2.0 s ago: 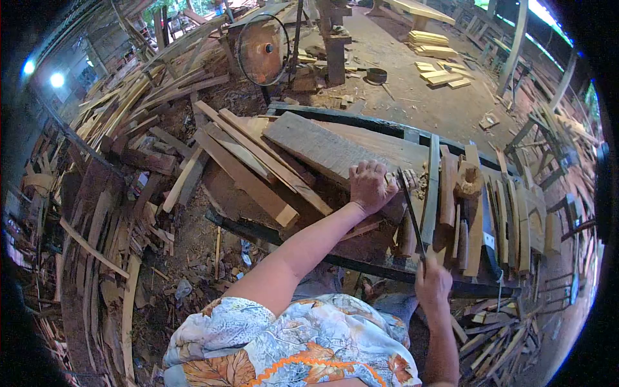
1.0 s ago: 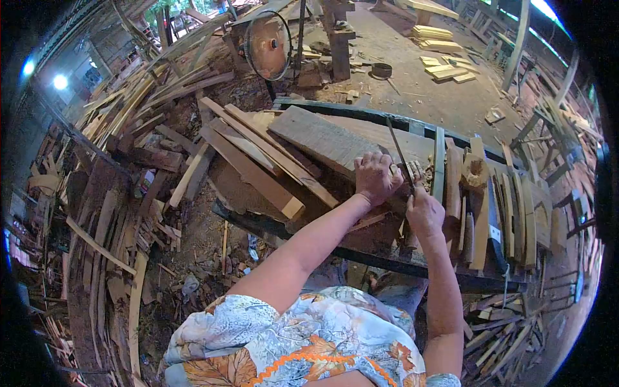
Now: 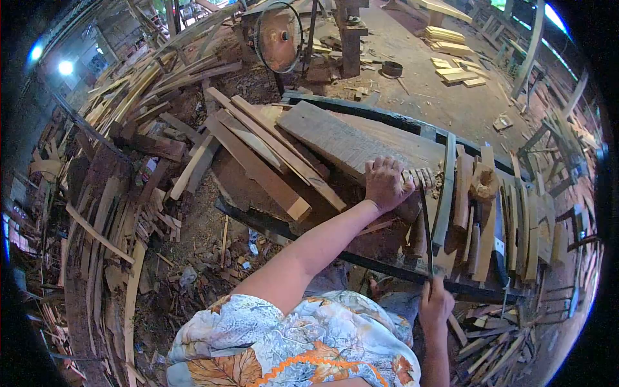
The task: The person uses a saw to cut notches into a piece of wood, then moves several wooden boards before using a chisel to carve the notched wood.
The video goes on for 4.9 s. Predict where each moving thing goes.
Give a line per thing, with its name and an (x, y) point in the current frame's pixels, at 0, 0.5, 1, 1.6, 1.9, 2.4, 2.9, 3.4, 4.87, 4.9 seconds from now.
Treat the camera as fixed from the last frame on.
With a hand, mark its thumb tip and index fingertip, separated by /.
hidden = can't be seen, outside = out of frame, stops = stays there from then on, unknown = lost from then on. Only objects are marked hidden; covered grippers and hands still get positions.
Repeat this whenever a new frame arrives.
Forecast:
long metal file with handle: (427, 235) (417, 171) (424, 194) (429, 226) (417, 164) (426, 198) (429, 230) (420, 178) (423, 183) (424, 193)
right hand: (427, 282)/(432, 282) (423, 212)/(428, 211) (429, 236)/(434, 236) (432, 273)/(436, 274) (422, 199)/(425, 199) (430, 244)/(434, 245) (429, 282)/(433, 281) (426, 223)/(430, 222) (428, 229)/(430, 228) (428, 239)/(431, 238)

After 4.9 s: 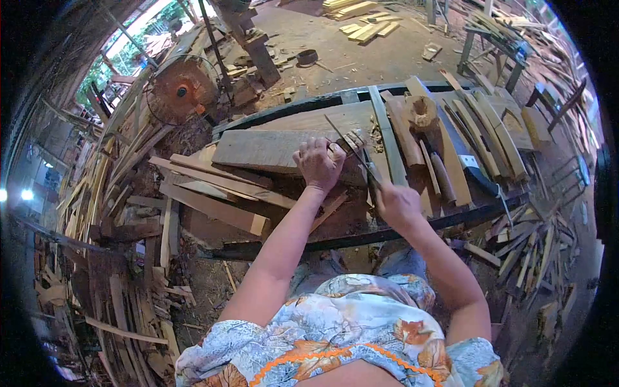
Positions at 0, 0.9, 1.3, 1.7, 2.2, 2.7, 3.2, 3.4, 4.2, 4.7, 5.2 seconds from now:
long metal file with handle: (355, 154) (381, 189) (341, 134) (388, 200) (354, 156) (345, 151) (371, 186) (344, 151) (338, 144) (369, 185) (362, 174)
right hand: (381, 192)/(384, 190) (405, 231)/(409, 228) (366, 165)/(365, 160) (415, 245)/(419, 242) (380, 197)/(388, 195) (368, 188)/(378, 188) (397, 231)/(402, 227) (370, 185)/(375, 183) (364, 176)/(368, 173) (393, 231)/(397, 223) (388, 217)/(394, 215)

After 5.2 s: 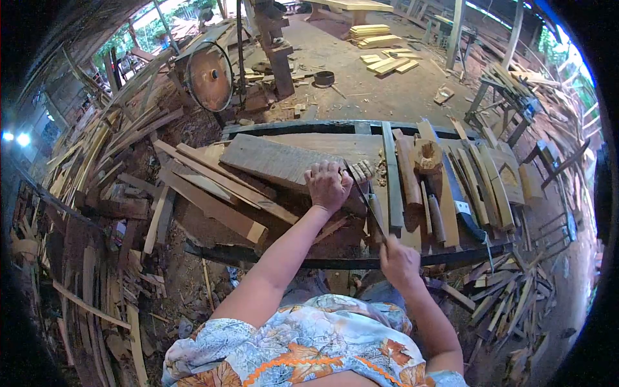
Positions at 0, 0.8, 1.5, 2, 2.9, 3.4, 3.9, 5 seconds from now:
long metal file with handle: (367, 203) (373, 215) (373, 213) (352, 173) (376, 228) (365, 188) (347, 179) (352, 190)
right hand: (384, 247)/(389, 246) (390, 261)/(396, 259) (389, 260)/(394, 256) (370, 209)/(374, 209) (394, 272)/(399, 271) (384, 237)/(389, 231) (363, 215)/(372, 217) (370, 233)/(377, 233)

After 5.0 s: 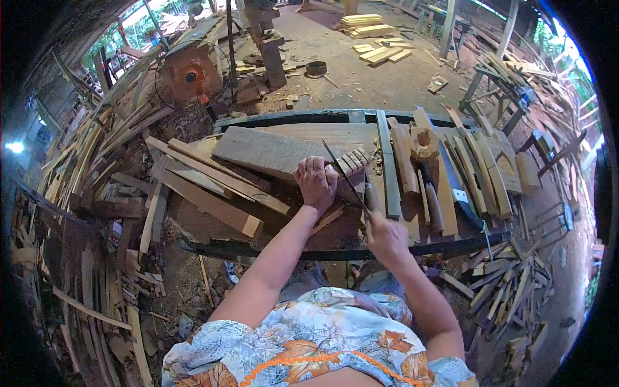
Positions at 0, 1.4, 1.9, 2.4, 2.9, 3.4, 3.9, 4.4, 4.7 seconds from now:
long metal file with handle: (348, 180) (376, 226) (339, 166) (336, 175) (340, 181) (363, 212) (340, 180) (334, 171) (346, 141)
right hand: (368, 223)/(374, 223) (399, 271)/(404, 271) (361, 204)/(369, 203) (357, 211)/(366, 211) (365, 220)/(371, 218) (386, 254)/(388, 248) (364, 223)/(370, 221) (356, 208)/(363, 205) (366, 187)/(373, 185)

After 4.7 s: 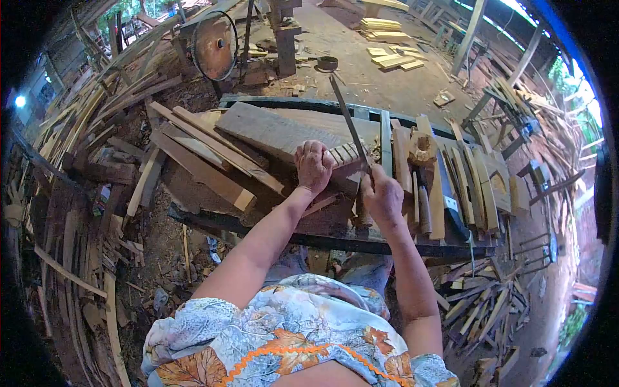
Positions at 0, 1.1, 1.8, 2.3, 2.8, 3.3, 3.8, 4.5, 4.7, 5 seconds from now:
long metal file with handle: (352, 129) (344, 164) (372, 210) (361, 157) (352, 159) (346, 151) (388, 215) (362, 147) (364, 154) (377, 183)
left hand: (327, 154)/(323, 150) (333, 155)/(324, 150) (333, 154)/(325, 149) (337, 153)/(332, 148) (339, 153)/(332, 148) (340, 154)/(332, 147) (342, 154)/(331, 147) (353, 155)/(346, 143) stops
right hand: (364, 176)/(371, 175) (364, 204)/(371, 203) (393, 261)/(396, 260) (373, 198)/(382, 200) (368, 199)/(376, 198) (366, 190)/(371, 187) (403, 264)/(406, 264) (375, 185)/(381, 185) (376, 192)/(382, 190) (390, 226)/(394, 221)

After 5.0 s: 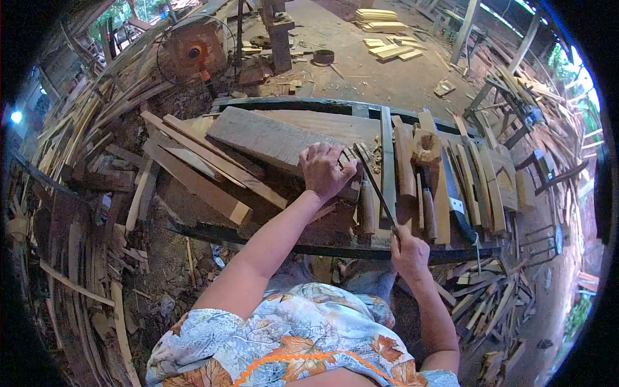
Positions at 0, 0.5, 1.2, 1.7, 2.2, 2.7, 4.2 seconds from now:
long metal file with handle: (378, 192) (369, 173) (369, 152) (376, 171) (361, 140) (383, 187) (362, 154)
right hand: (393, 237)/(398, 232) (384, 218)/(390, 216) (383, 192)/(388, 193) (390, 213)/(395, 212) (374, 175)/(379, 175) (400, 233)/(404, 231) (375, 193)/(382, 194)

